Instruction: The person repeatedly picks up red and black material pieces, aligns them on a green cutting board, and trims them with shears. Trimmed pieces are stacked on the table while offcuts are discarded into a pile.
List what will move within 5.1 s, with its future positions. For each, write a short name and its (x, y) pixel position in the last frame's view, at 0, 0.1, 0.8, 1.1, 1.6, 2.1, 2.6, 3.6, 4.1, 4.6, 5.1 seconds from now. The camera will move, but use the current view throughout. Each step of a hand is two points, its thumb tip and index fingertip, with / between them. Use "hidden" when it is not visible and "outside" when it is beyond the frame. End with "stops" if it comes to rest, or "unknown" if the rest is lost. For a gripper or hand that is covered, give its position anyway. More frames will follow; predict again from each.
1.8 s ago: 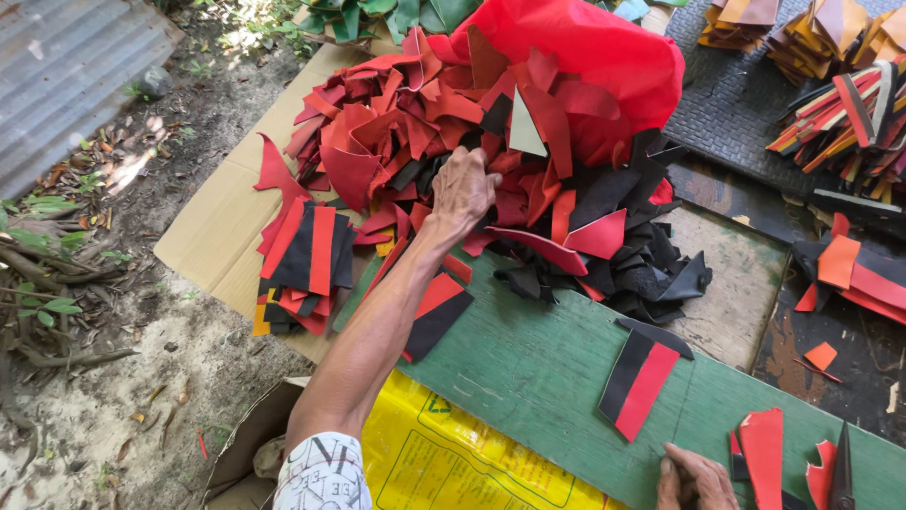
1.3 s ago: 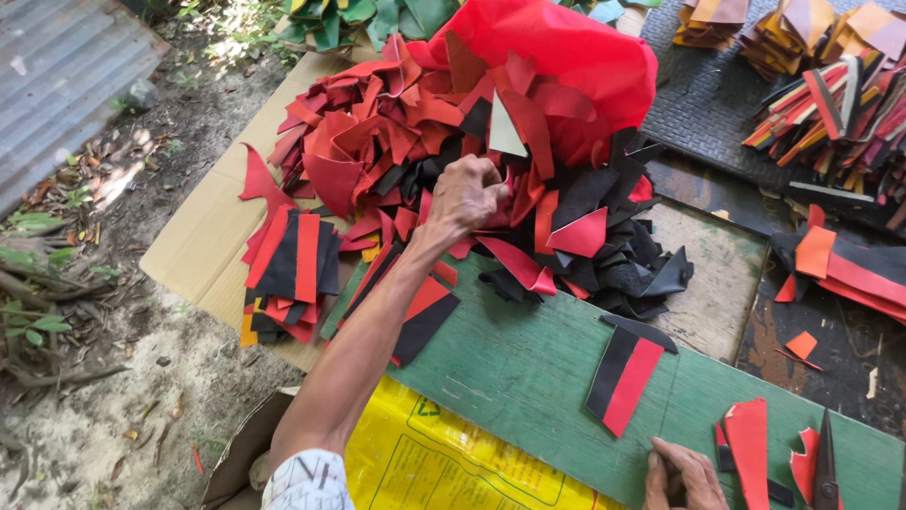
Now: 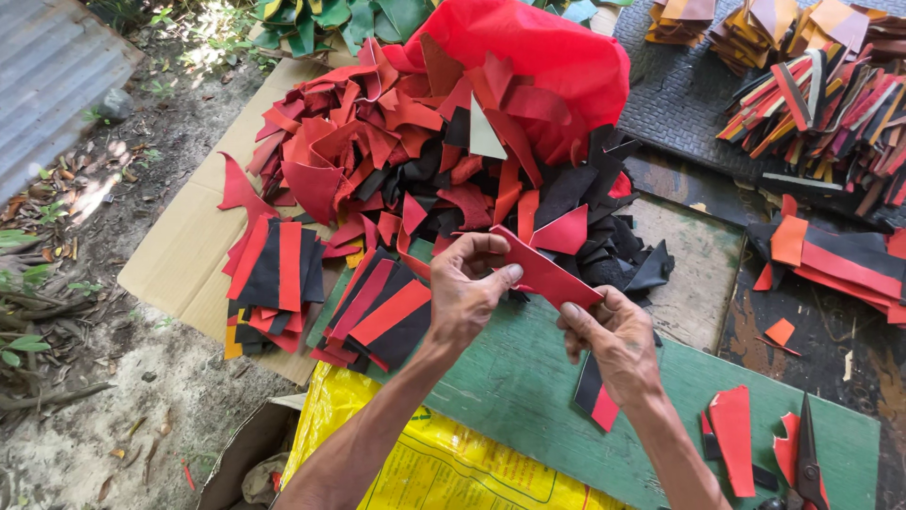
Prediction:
red leather piece: (546, 275) (545, 275) (544, 302) (544, 345) (542, 398) (568, 451) (572, 449) (599, 478) (587, 471) (582, 498) (607, 476)
left hand: (520, 269)/(508, 247) (517, 269)/(510, 250) (550, 306)/(536, 273) (546, 346)/(523, 295) (535, 397)/(492, 325) (562, 459)/(551, 418) (563, 454)/(556, 420) (567, 456)/(558, 418) (555, 448)/(547, 437) (544, 471)/(540, 455) (565, 449)/(563, 432)
right hand: (570, 308)/(572, 306) (570, 305)/(573, 305) (567, 323)/(570, 321) (583, 382)/(601, 350) (586, 444)/(608, 413) outside/(601, 486) outside/(610, 488) (642, 504)/(657, 484) outside/(642, 492) outside (654, 506)/(645, 480)

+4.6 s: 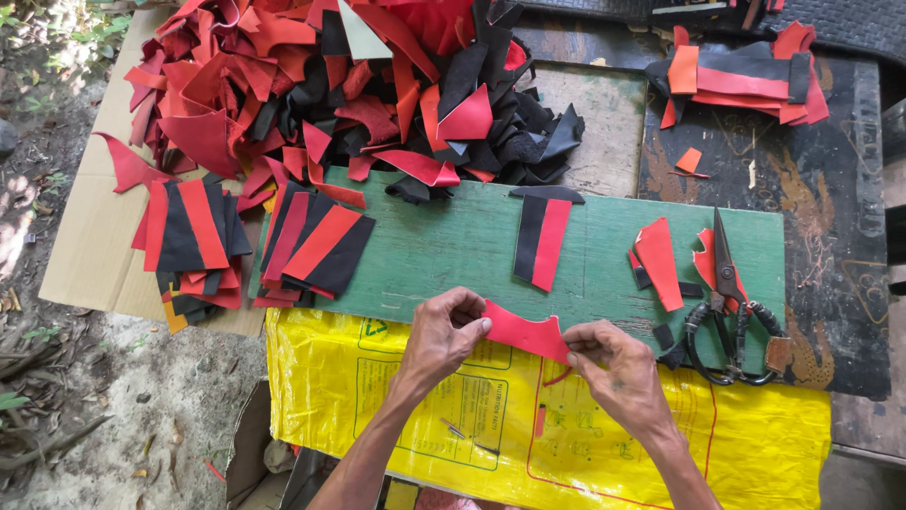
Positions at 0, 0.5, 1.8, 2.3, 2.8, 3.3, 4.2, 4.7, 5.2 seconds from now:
red leather piece: (525, 333) (543, 309) (542, 305) (513, 312) (475, 286) (481, 280) (522, 301) stops
black metal shears: (726, 293) (726, 293) (726, 293) (726, 293) (722, 291) (801, 347) (557, 395) (557, 399) (558, 403)
left hand: (487, 322)/(482, 312) (500, 298)/(497, 286) (503, 293)/(499, 283) (514, 330)/(505, 294) (491, 312)/(473, 264) (486, 308)/(471, 257) (525, 332)/(516, 273) (523, 330)/(516, 272) (527, 336)/(518, 277)
right hand: (571, 357)/(566, 339) (589, 321)/(578, 303) (587, 321)/(585, 309) (546, 355)/(544, 317) (716, 355)/(747, 316) (765, 413)/(763, 386) (530, 427)/(531, 430) (526, 433)/(535, 437) (530, 432)/(535, 426)

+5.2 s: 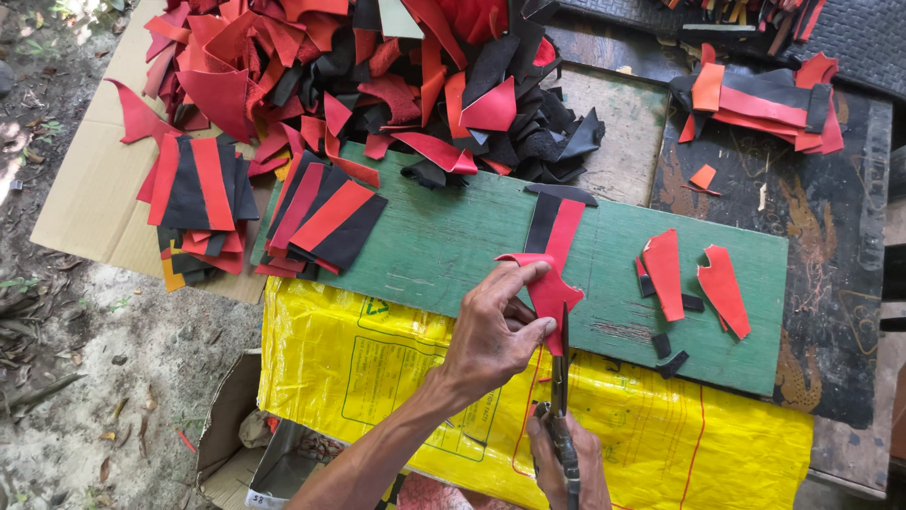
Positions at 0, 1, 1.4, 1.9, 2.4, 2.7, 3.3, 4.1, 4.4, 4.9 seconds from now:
red leather piece: (549, 295) (549, 303) (542, 311) (502, 296) (510, 300) (517, 298) (514, 286) (513, 283) (512, 280) (524, 286)
black metal shears: (561, 399) (561, 393) (556, 405) (575, 408) (653, 339) (648, 329) (648, 322) stops
left hand: (550, 325)/(547, 266) (555, 350)/(549, 279) (551, 363)/(535, 280) (514, 321)/(499, 266) (500, 297)/(492, 273) (504, 299)/(494, 281) (507, 294)/(495, 281) (511, 288)/(500, 276) (491, 280)/(477, 258) (511, 281)/(506, 268)
right hand: (533, 424)/(538, 419) (535, 415)/(535, 420) (536, 425)/(537, 436) (544, 420)/(547, 438) (635, 377)/(675, 347) (646, 373)/(679, 342) (554, 316)/(554, 287) (551, 306)/(544, 280) stops

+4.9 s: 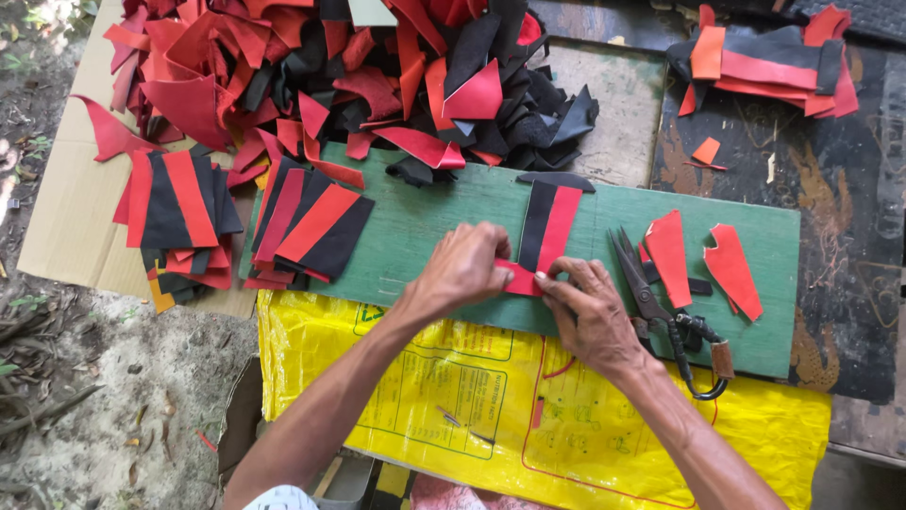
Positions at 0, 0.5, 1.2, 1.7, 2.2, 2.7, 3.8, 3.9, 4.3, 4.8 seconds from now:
red leather piece: (520, 279) (523, 282) (522, 284) (526, 279) (525, 280) (524, 280) (528, 282) (529, 284) (531, 290) (556, 305)
black metal shears: (653, 312) (653, 312) (653, 312) (653, 312) (653, 312) (653, 312) (655, 313) (659, 323) (631, 430) (544, 391)
left hand: (506, 275)/(499, 260) (507, 271)/(497, 260) (504, 279)/(496, 265) (509, 276)/(502, 258) (508, 273)/(501, 259) (506, 269)/(501, 258) (509, 268)/(500, 255) (510, 272)/(497, 258) (522, 283)/(496, 278) (535, 299)/(500, 298)
right hand: (547, 296)/(539, 276) (549, 301)/(541, 278) (558, 301)/(541, 280) (559, 292)/(532, 255) (568, 284)/(527, 264) (555, 287)/(525, 266) (660, 385)/(692, 344) (668, 392)/(692, 352) (628, 439)/(601, 439) (516, 416)/(521, 420)

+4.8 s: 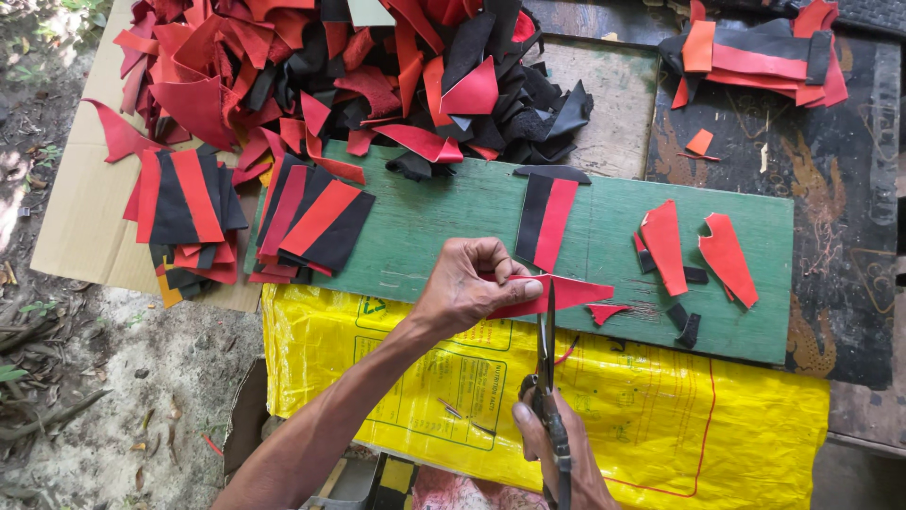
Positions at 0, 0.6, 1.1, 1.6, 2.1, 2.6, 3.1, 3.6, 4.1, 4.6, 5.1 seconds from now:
red leather piece: (555, 293) (551, 300) (559, 296) (559, 296) (528, 278) (536, 275) (536, 278) (537, 283) (537, 283) (551, 275) (553, 282)
black metal shears: (545, 380) (545, 383) (552, 372) (677, 286) stops
black and red striped leather panel: (545, 222) (545, 222) (545, 222) (545, 222) (545, 222) (545, 222) (545, 222) (545, 222) (542, 208) (564, 226) (800, 36)
squarish red leather offcut: hidden hidden (490, 295) (459, 241) stops
left hand: (534, 288)/(500, 288) (536, 296)/(508, 297) (504, 280)/(492, 275) (546, 309)/(537, 287) (510, 290)/(499, 261) (516, 289)/(503, 266) (483, 269)/(472, 236) (476, 239)/(464, 216) (516, 258)/(502, 220) (531, 269)/(515, 215) (533, 278)/(525, 228)
right hand: (517, 405)/(523, 410) (522, 404)/(529, 422) (529, 401)/(538, 421) (654, 325)/(717, 296) (592, 327)/(599, 303) (567, 296)/(573, 276) (569, 297)/(575, 277) (620, 256)/(624, 241) (549, 222)/(555, 164) (583, 209)/(582, 178) (849, 22)/(859, 12)

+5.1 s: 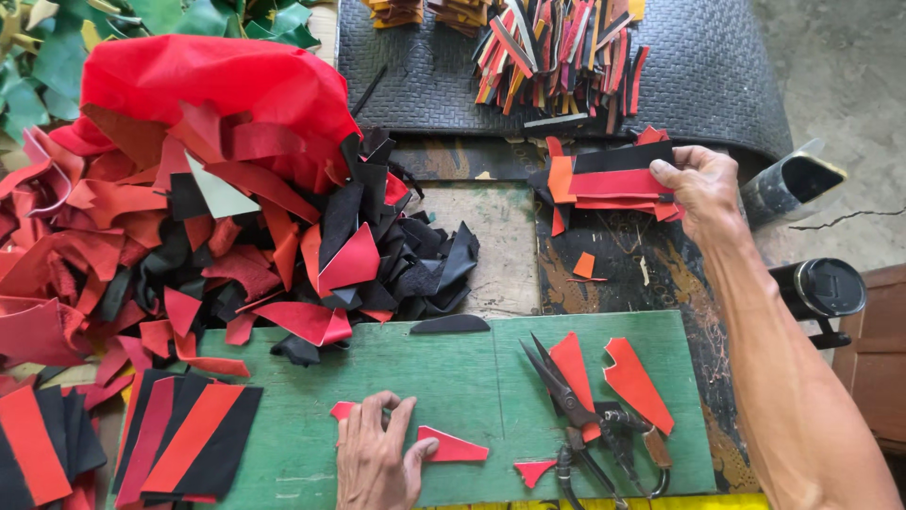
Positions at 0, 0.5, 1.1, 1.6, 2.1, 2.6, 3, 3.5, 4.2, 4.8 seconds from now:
red leather piece: (452, 448) (452, 448) (450, 442) (491, 405) (576, 177) (575, 178) (574, 180) (575, 180) (546, 179) (546, 179)
curved black leather strip: (450, 324) (450, 324) (436, 319) (531, 276) (704, 160) (690, 153) (694, 149) (693, 165) (634, 178) hidden
left hand: (430, 446)/(413, 395) (431, 444)/(419, 401) (435, 450)/(427, 427) (460, 419)/(463, 405) (574, 159)/(567, 140) (570, 159)/(562, 149) (568, 162)/(561, 152) (569, 164)/(560, 153) (491, 247)/(485, 229) (167, 422)/(130, 408)
right hand: (654, 164)/(659, 155) (661, 167)/(672, 153) (453, 322)/(456, 315) (540, 299)/(551, 291) (710, 165)/(713, 157) (693, 158)/(696, 151) (695, 157)/(698, 150) (690, 171)/(693, 162) (640, 295)/(639, 293) (406, 421)/(406, 413)

